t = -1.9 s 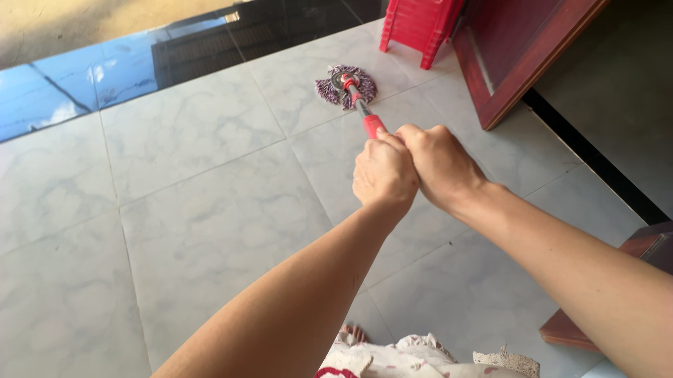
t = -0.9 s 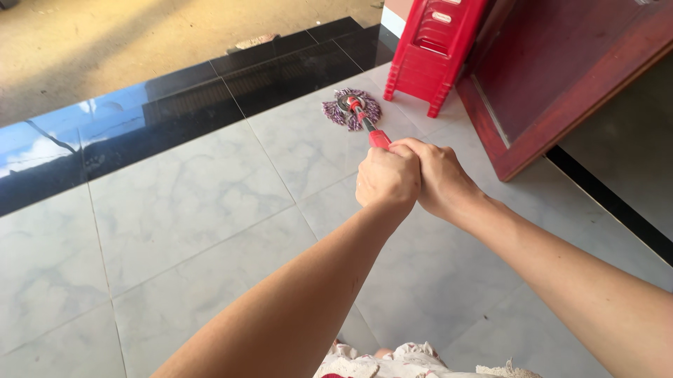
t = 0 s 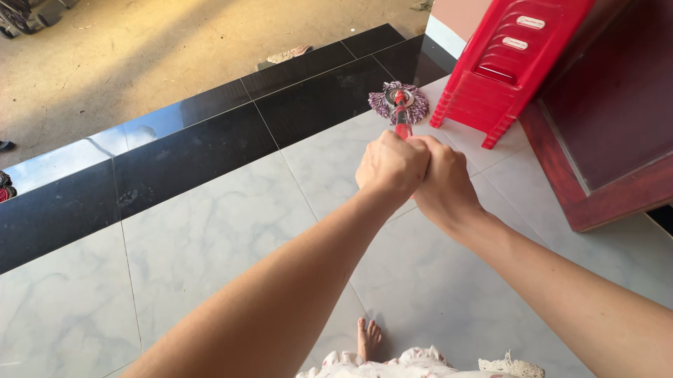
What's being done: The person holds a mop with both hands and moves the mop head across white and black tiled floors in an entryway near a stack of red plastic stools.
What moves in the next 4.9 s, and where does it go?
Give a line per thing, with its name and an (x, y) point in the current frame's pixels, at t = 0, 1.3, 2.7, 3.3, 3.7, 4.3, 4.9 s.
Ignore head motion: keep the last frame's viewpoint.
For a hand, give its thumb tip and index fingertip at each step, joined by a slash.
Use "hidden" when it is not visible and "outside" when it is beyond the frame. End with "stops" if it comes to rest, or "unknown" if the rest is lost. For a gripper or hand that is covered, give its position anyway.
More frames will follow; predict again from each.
spin mop with red handle and purple-white head: (402, 111) outside outside outside outside outside outside
left hand: (411, 145)/(411, 162) (366, 16)/(366, 32) outside/(336, 9) (280, 2)/(279, 15) (232, 9)/(233, 26) (183, 14)/(189, 24) (115, 23)/(122, 40)
right hand: (406, 160)/(407, 149) (355, 23)/(363, 22) outside (270, 9)/(276, 6) (223, 15)/(225, 15) (161, 8)/(168, 7) (87, 25)/(91, 25)

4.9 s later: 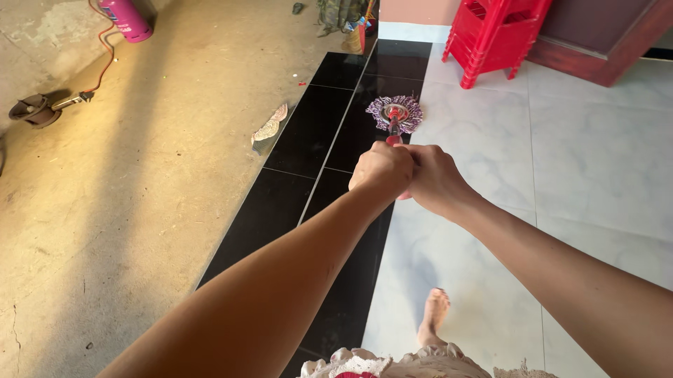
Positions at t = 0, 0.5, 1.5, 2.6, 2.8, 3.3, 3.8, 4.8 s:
spin mop with red handle and purple-white head: (394, 123) (393, 206) outside (375, 144) (371, 123) (377, 65) (383, 23) outside
left hand: (397, 155)/(394, 170) (405, 257)/(405, 274) outside (403, 187)/(405, 202) (396, 161)/(399, 178) (390, 103)/(391, 115) (392, 54)/(393, 68) (386, 13)/(382, 23)
right hand: (398, 174)/(389, 174) (404, 271)/(388, 250) outside (396, 197)/(390, 180) (389, 170)/(385, 161) (385, 107)/(381, 97) (387, 59)/(384, 56) (376, 18)/(371, 12)

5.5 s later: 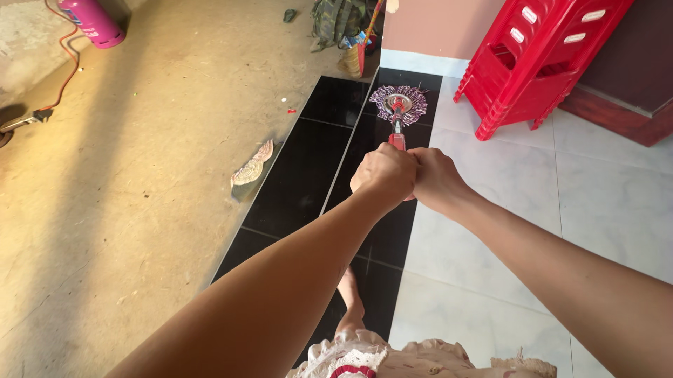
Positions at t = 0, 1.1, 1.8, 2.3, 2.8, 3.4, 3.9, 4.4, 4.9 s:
spin mop with red handle and purple-white head: (397, 116) (354, 254) outside outside outside outside outside outside outside
left hand: (405, 167)/(403, 183) (360, 325)/(355, 325) outside outside outside outside outside outside outside
right hand: (398, 173)/(400, 180) (360, 338)/(358, 319) outside outside outside unknown

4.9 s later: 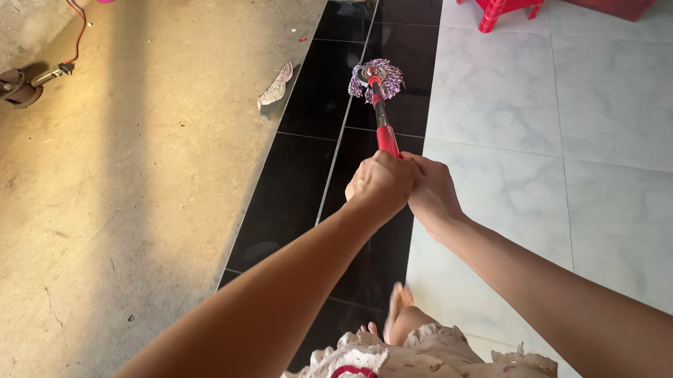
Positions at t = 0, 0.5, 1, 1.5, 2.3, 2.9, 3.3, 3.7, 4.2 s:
spin mop with red handle and purple-white head: (377, 100) (362, 45) (356, 1) outside outside outside outside (362, 17) (379, 72)
left hand: (402, 163)/(396, 184) (384, 99)/(379, 120) (374, 48)/(370, 67) (364, 32)/(363, 53) (372, 51)/(362, 56) (372, 57)/(370, 72) (376, 58)/(374, 72) (382, 88)/(378, 102) (393, 145)/(387, 160)
right hand: (400, 165)/(386, 172) (382, 107)/(372, 112) (372, 52)/(367, 64) (366, 33)/(368, 39) (360, 45)/(348, 27) (362, 57)/(354, 47) (364, 57)/(357, 45) (371, 88)/(361, 78) (382, 147)/(382, 143)

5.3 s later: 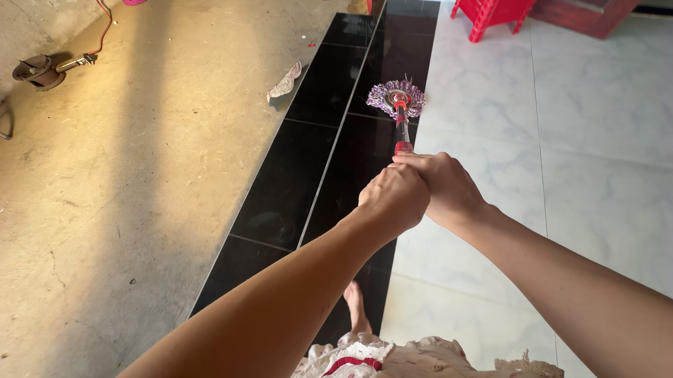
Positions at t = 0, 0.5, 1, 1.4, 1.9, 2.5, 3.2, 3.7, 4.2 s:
spin mop with red handle and purple-white head: (402, 118) (416, 186) (395, 212) (387, 225) (401, 232) (406, 142) (420, 39) (410, 1) outside
left hand: (408, 203)/(403, 198) (411, 303)/(411, 300) (385, 343)/(389, 336) (378, 362)/(382, 352) (394, 373)/(397, 362) (400, 258)/(403, 247) (424, 132)/(425, 130) (412, 82)/(412, 80) (420, 45)/(419, 43)
right hand: (407, 182)/(395, 162) (419, 273)/(401, 246) (393, 306)/(383, 276) (384, 322)/(375, 292) (407, 333)/(390, 300) (405, 230)/(392, 206) (426, 114)/(417, 97) (413, 64)/(404, 51) (423, 28)/(415, 17)

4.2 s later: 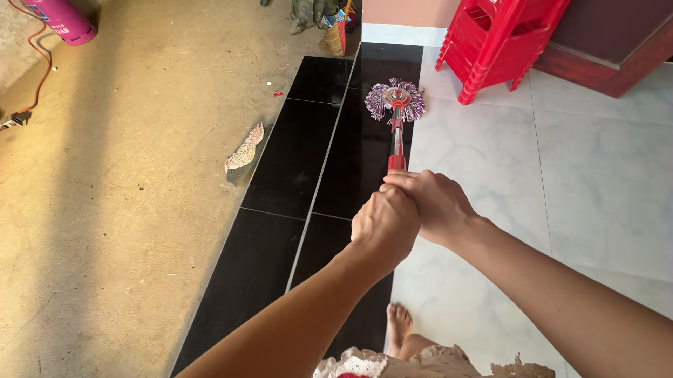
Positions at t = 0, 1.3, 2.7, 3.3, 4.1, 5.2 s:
spin mop with red handle and purple-white head: (397, 122) (434, 145) outside hidden outside (666, 358)
left hand: (394, 229)/(394, 223) (446, 235)/(449, 241) outside unknown
right hand: (399, 203)/(388, 181) (445, 220)/(433, 208) outside outside outside outside

